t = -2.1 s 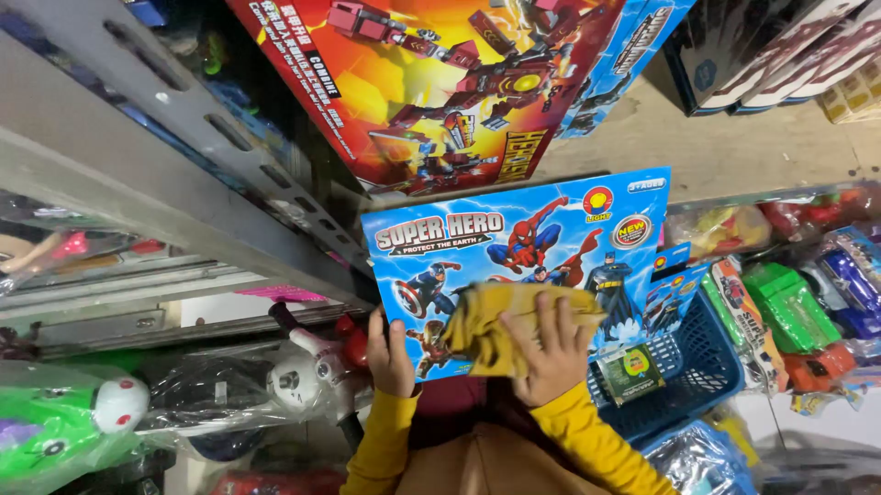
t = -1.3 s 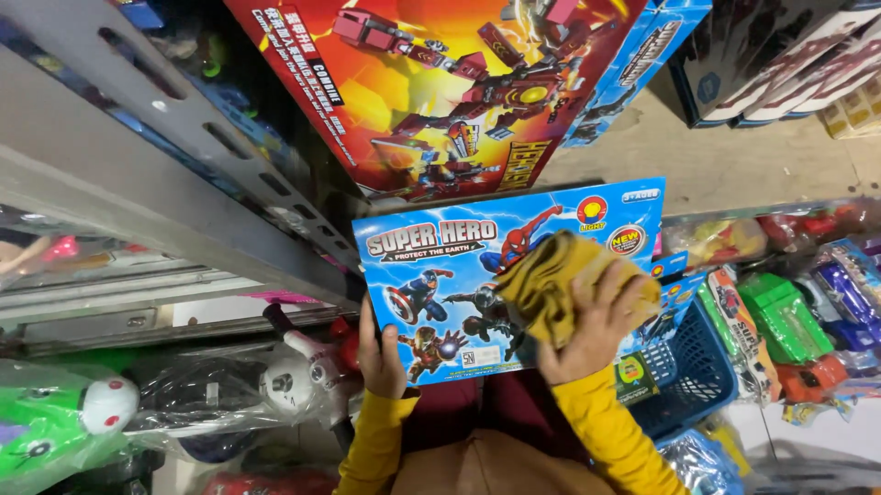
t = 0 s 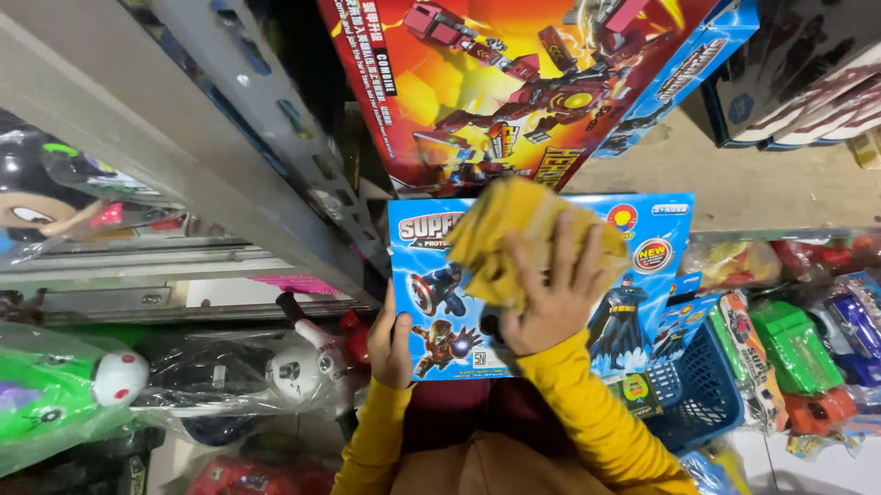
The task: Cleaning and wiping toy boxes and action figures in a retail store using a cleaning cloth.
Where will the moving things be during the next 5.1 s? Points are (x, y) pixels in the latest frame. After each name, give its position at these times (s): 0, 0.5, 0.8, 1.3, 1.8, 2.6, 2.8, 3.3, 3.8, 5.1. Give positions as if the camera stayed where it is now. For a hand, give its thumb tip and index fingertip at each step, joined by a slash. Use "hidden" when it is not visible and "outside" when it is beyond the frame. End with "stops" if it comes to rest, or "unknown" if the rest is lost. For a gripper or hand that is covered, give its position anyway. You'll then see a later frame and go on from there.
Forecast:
yellow cleaning cloth: (530, 245) (484, 240) (502, 257) (537, 320) (607, 238) (553, 348) (591, 329) (481, 348) (431, 334) (560, 342)
left hand: (402, 315)/(395, 279) (408, 311)/(400, 281) (407, 320)/(372, 281) (422, 323)/(380, 281) (417, 324)/(399, 289) (413, 323)/(395, 286) (410, 323)/(394, 282) (331, 349)/(396, 278) (332, 359)/(363, 288) (421, 334)/(390, 290)
right hand: (513, 286)/(518, 229) (462, 288)/(448, 235) (487, 307)/(481, 247) (534, 348)/(524, 306) (574, 283)/(590, 224) (539, 378)/(538, 334) (580, 355)/(594, 317) (477, 384)/(444, 346) (435, 350)/(411, 317) (550, 371)/(551, 328)

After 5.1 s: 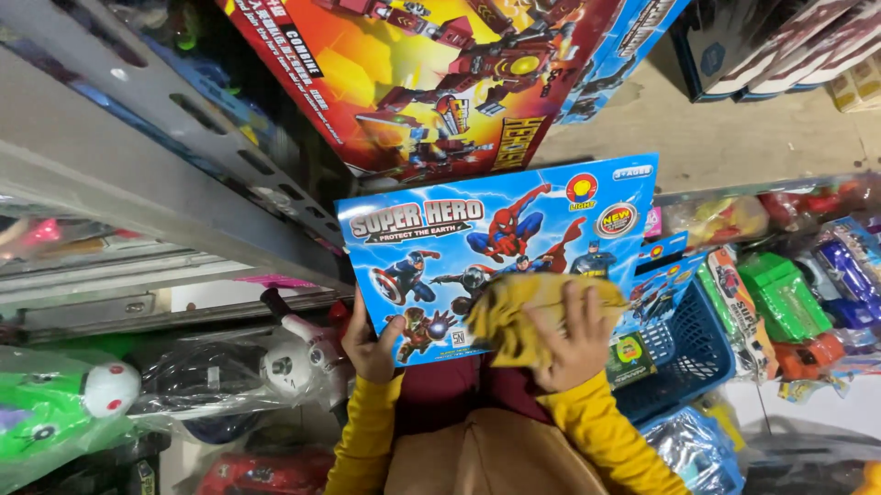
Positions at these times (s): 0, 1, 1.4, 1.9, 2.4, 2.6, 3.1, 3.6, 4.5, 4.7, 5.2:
blue Super Hero action figure box: (498, 261) (491, 266) (556, 297) (592, 281) (493, 370) (412, 393) (468, 272) (506, 263) (507, 250) (506, 256) (513, 257)
yellow cleaning cloth: (540, 316) (633, 294) (741, 312) (802, 366) (672, 262) (603, 260) (672, 265) (692, 236) (481, 242) (629, 188) (620, 199)
left hand: (400, 318)/(366, 277) (401, 310)/(359, 270) (430, 321)/(395, 265) (506, 348)/(516, 355) (426, 377)/(417, 370) (421, 379)/(415, 370) (401, 345)/(377, 311) (402, 306)/(382, 285) (403, 310)/(381, 291) (405, 312)/(383, 292) (412, 314)/(388, 292)
right hand: (532, 346)/(530, 303) (605, 320)/(630, 285) (667, 341)/(715, 304) (721, 369)/(771, 344) (636, 310)/(641, 292) (583, 290)/(608, 252) (601, 298)/(650, 255) (669, 264)/(714, 232) (494, 283)/(474, 226) (593, 226)/(630, 172) (603, 236)/(643, 180)

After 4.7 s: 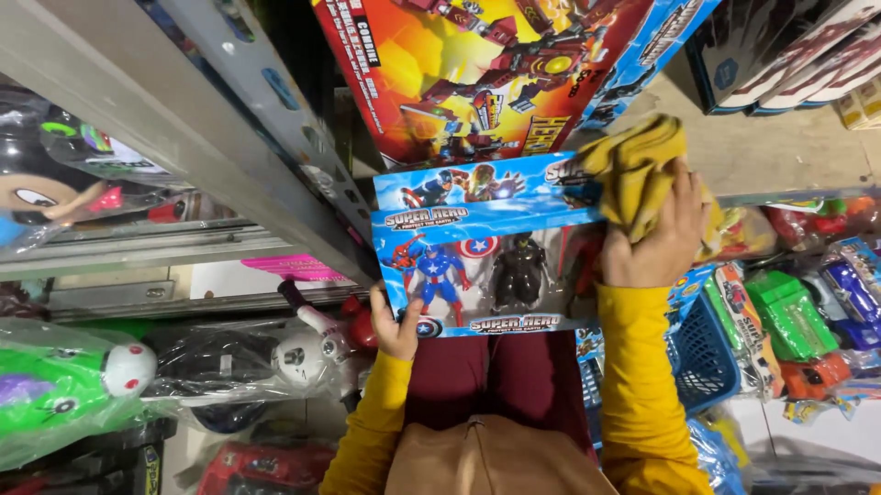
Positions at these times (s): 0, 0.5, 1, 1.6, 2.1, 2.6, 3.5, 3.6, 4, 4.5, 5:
blue Super Hero action figure box: (518, 247) (525, 249) (546, 253) (534, 255) (532, 251) (558, 261) (526, 251) (511, 246) stops
yellow cleaning cloth: (644, 179) (635, 191) (437, 247) (431, 250) (461, 225) (452, 271) (436, 236) (530, 212) (611, 192) (640, 191) (606, 183)
left hand: (417, 298)/(396, 279) (425, 300)/(401, 279) (442, 308)/(413, 279) (426, 312)/(397, 283) (428, 307)/(398, 274) (436, 303)/(411, 268) (423, 301)/(398, 274) (416, 302)/(391, 277) (415, 302)/(389, 276) stops
right hand: (608, 215)/(647, 164) (616, 226)/(657, 173) (429, 296)/(419, 229) (431, 299)/(414, 233) (461, 268)/(446, 204) (454, 287)/(457, 266) (442, 275)/(413, 218) (524, 247)/(517, 199) (595, 213)/(600, 182) (615, 229)/(641, 194) (582, 219)/(595, 173)

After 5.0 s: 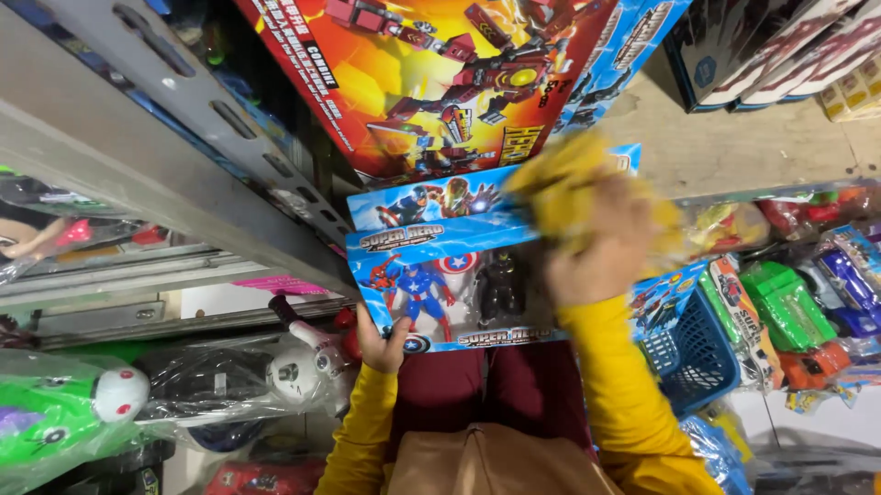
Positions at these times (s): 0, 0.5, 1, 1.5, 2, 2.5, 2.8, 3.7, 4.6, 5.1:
yellow cleaning cloth: (585, 195) (410, 259) (634, 242) (640, 270) (642, 299) (638, 316) (653, 260) (657, 259) (670, 249) (653, 279)
left hand: (406, 319)/(377, 289) (387, 319)/(378, 290) (381, 311)/(377, 285) (382, 308)/(369, 277) (377, 308)/(362, 273) (377, 312)/(362, 277) (378, 310)/(364, 276) (377, 308)/(363, 276) (378, 307)/(367, 271) (372, 307)/(365, 269)
right hand: (564, 232)/(574, 186) (398, 295)/(385, 240) (620, 264)/(644, 230) (610, 292)/(633, 267) (612, 306)/(637, 284) (612, 323)/(634, 296) (619, 286)/(633, 262) (618, 284)/(632, 258) (624, 278)/(658, 239) (613, 296)/(651, 249)

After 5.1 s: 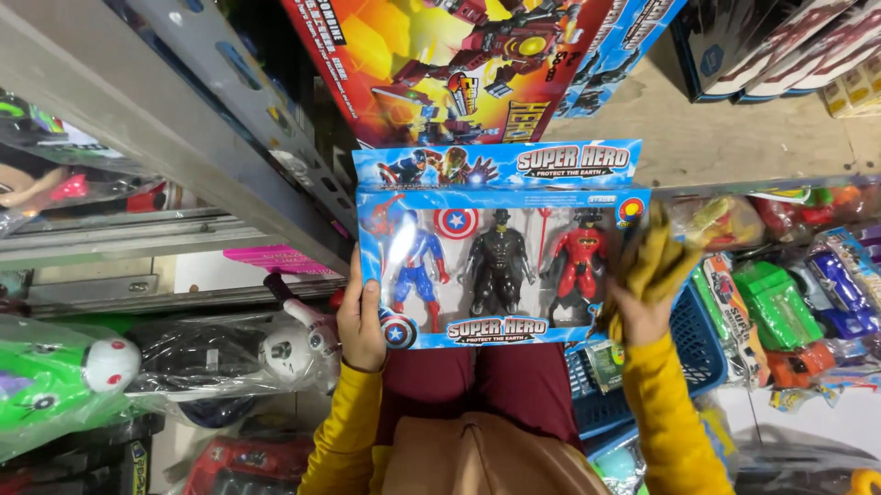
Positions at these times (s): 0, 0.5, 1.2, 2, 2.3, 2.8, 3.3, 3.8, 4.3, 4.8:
yellow cleaning cloth: (652, 261) (632, 303) (572, 214) (486, 236) (452, 230) (428, 245) (515, 238) (581, 261) (550, 329) (608, 248)
left hand: (370, 279)/(364, 242) (369, 282)/(364, 241) (375, 282)/(366, 244) (363, 288)/(368, 250) (324, 319)/(369, 266) (327, 322)/(358, 278) (382, 296)/(363, 265) (382, 296)/(393, 279) (381, 293)/(392, 273) (383, 295)/(389, 268)
right hand: (611, 278)/(653, 230) (603, 306)/(639, 272) (535, 260)/(536, 207) (484, 254)/(490, 193) (437, 258)/(436, 194) (430, 301)/(379, 272) (508, 257)/(509, 199) (556, 324)/(536, 267) (549, 350)/(552, 296) (583, 284)/(594, 223)

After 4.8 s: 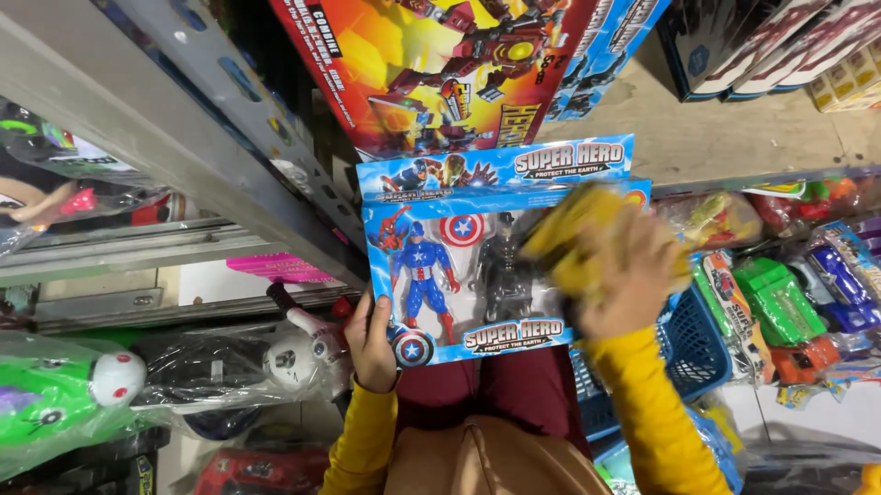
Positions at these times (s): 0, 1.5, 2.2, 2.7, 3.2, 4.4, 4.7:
blue Super Hero action figure box: (504, 253) (508, 248) (508, 250) (504, 247) (510, 260) (574, 240) (555, 237)
yellow cleaning cloth: (599, 245) (407, 328) (494, 265) (629, 238) (712, 307) (613, 369) (678, 328)
left hand: (380, 296)/(386, 270) (384, 324)/(396, 300) (398, 323)/(403, 293) (398, 325)/(397, 304) (422, 339)/(416, 298) (510, 377)/(506, 329) (480, 371)/(484, 334)
right hand: (576, 281)/(584, 220) (416, 376)/(367, 332) (481, 304)/(462, 251) (615, 279)/(640, 222) (683, 320)/(669, 296) (575, 358)/(611, 343) (612, 317)/(618, 309)

